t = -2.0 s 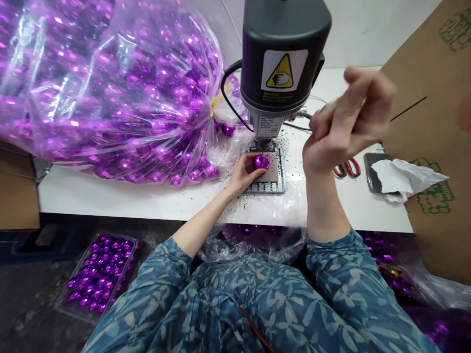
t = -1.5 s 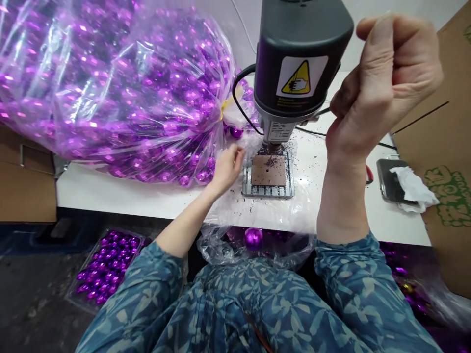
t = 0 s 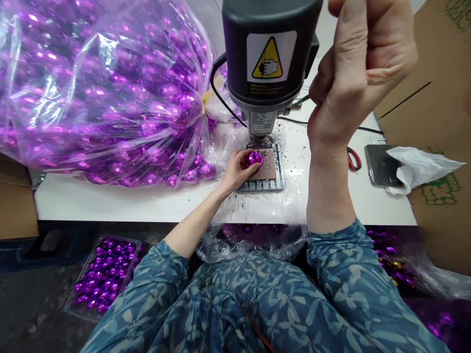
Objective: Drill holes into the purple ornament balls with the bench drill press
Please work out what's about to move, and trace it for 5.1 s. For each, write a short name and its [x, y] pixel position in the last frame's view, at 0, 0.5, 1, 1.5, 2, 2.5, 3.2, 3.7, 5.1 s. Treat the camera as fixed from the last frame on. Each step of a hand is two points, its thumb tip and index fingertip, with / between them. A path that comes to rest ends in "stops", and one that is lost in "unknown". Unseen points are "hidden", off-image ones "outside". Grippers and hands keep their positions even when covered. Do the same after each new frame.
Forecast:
drill press feed lever: [304, 99] [305, 100] [302, 103] [300, 112] [300, 116] [302, 100] [303, 91] [305, 93] [304, 98]
purple ornament ball: [255, 159] [258, 159] [258, 160] [258, 159] [257, 160] [257, 161] [249, 239] hidden hidden
left hand: [259, 165]/[253, 151] [263, 163]/[254, 150] [263, 166]/[256, 151] [263, 165]/[257, 151] [263, 165]/[256, 151] [264, 164]/[255, 150] [221, 130]/[227, 125] [230, 129]/[230, 120] [259, 166]/[253, 149]
right hand: outside/[328, 7] [360, 0]/[327, 10] [356, 22]/[324, 25] [344, 94]/[322, 82] [329, 128]/[320, 114] outside/[325, 11] outside outside outside/[325, 15]

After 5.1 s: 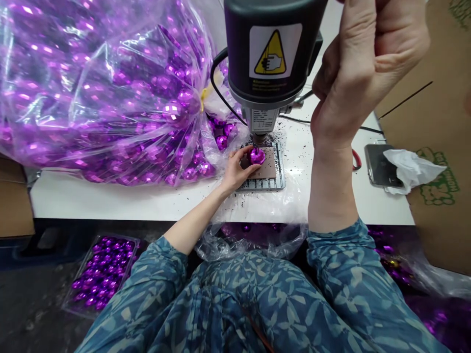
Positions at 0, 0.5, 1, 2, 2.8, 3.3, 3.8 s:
drill press feed lever: [307, 95] [304, 99] [305, 100] [301, 110] [303, 103] [307, 90] [307, 88]
purple ornament ball: [257, 156] [258, 158] [259, 158] [259, 157] [259, 156] [250, 228] hidden
left hand: [259, 165]/[253, 147] [262, 167]/[256, 149] [262, 166]/[256, 150] [263, 165]/[255, 150] [264, 164]/[255, 151] [256, 202]/[253, 194] [225, 148]/[223, 130]
right hand: outside/[331, 8] [361, 8]/[328, 16] [359, 11]/[333, 9] [344, 96]/[326, 83] [363, 40]/[339, 37] outside outside

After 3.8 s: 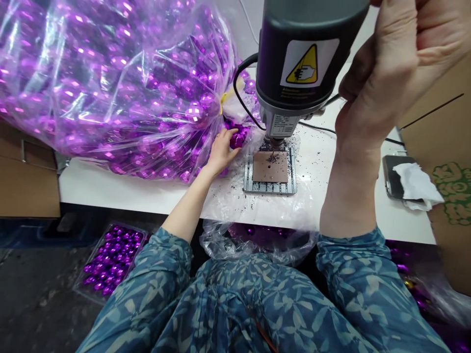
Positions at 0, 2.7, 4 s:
purple ornament ball: [236, 140] hidden [259, 165]
left hand: [238, 150]/[238, 133] [243, 133]/[248, 131] [254, 159]/[255, 156]
right hand: outside/[370, 9] outside/[340, 7] outside/[357, 10]

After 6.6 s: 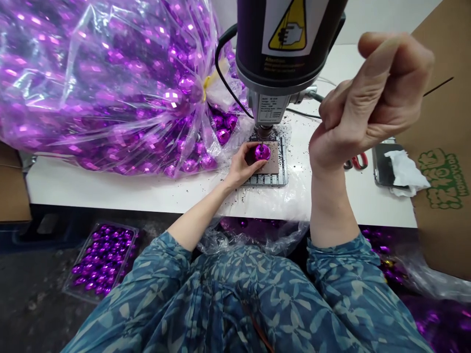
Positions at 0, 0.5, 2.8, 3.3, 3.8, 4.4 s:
drill press feed lever: [316, 97] [313, 104] hidden hidden [321, 86] [313, 100]
purple ornament ball: [223, 136] [223, 136] [260, 152] stops
right hand: [379, 58]/[353, 46] [351, 117]/[339, 107] unknown

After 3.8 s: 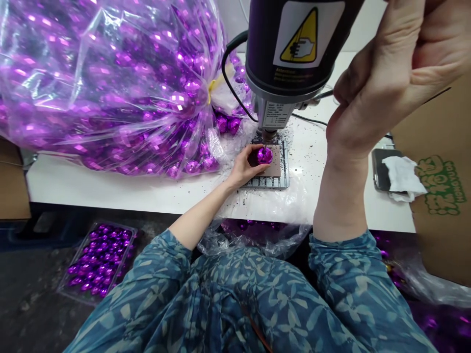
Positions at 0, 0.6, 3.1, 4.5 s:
drill press feed lever: [327, 94] [319, 108] [327, 92] [322, 106]
purple ornament ball: [233, 126] [233, 126] [250, 152] [264, 156]
left hand: [270, 165]/[263, 147] [270, 165]/[262, 148] [251, 150]/[245, 146] [269, 166]/[261, 149]
right hand: outside [383, 85]/[360, 73] outside [387, 79]/[360, 69]

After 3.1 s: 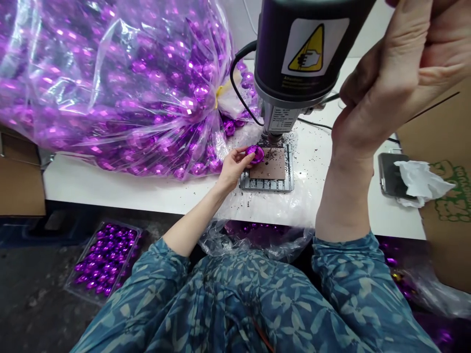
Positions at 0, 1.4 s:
drill press feed lever: [332, 98] [327, 111]
purple ornament ball: [255, 155] [268, 159]
left hand: [256, 153]/[250, 149] [273, 169]/[266, 152]
right hand: outside/[379, 2] [391, 87]/[364, 77]

